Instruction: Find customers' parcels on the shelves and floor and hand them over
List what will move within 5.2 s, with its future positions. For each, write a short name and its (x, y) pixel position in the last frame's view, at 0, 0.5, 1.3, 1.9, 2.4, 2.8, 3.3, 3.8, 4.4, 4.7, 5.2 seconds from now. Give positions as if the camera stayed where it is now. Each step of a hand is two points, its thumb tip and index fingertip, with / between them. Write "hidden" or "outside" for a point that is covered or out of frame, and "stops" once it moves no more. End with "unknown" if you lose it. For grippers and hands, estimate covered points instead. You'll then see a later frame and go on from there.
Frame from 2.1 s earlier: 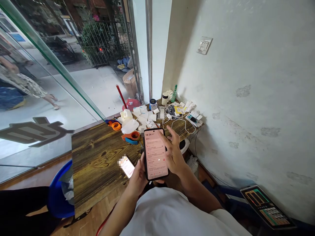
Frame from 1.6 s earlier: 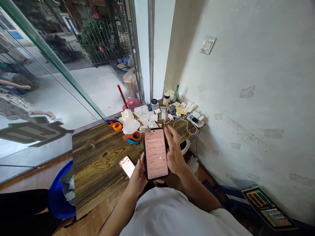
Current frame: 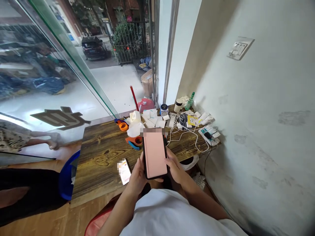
large black smartphone: (155, 154) (177, 149) (183, 151) (181, 152) (184, 151) (182, 152) (182, 152) (180, 152) (181, 151) (179, 151) (174, 154)
left hand: (141, 157)/(145, 148) (161, 153)/(166, 145) (168, 156)/(171, 147) (170, 157)/(170, 148) unknown
right hand: (165, 158)/(157, 151) (185, 172)/(180, 144) (194, 168)/(185, 146) (206, 152)/(196, 139) (197, 169)/(186, 143) (192, 162)/(186, 146) (186, 159)/(183, 147) (194, 153)/(187, 133) (192, 146)/(185, 143) (193, 150)/(184, 147) (186, 175)/(178, 149)

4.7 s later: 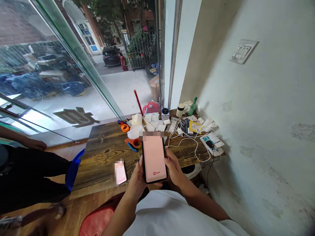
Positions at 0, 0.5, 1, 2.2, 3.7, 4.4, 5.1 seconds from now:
large black smartphone: (155, 157) (148, 159) (141, 161) (134, 161) stops
left hand: (138, 161)/(146, 152) (131, 161)/(141, 152) (131, 173)/(134, 154) (136, 174)/(130, 156) (126, 171)/(128, 156) (126, 170)/(130, 155) (124, 170)/(127, 155)
right hand: (165, 158)/(158, 154) (153, 182)/(152, 155) (151, 161)/(147, 145) (142, 169)/(141, 153) (134, 173)/(134, 146) (141, 168)/(139, 144) (145, 165)/(147, 141)

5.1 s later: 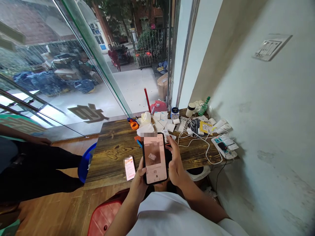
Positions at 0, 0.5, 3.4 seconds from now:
large black smartphone: (156, 159) (150, 154) (149, 155)
left hand: (146, 166)/(146, 152) (141, 163)/(139, 146) (135, 157)/(142, 140)
right hand: (172, 163)/(171, 139) (175, 168)/(164, 148) (153, 191)/(145, 166)

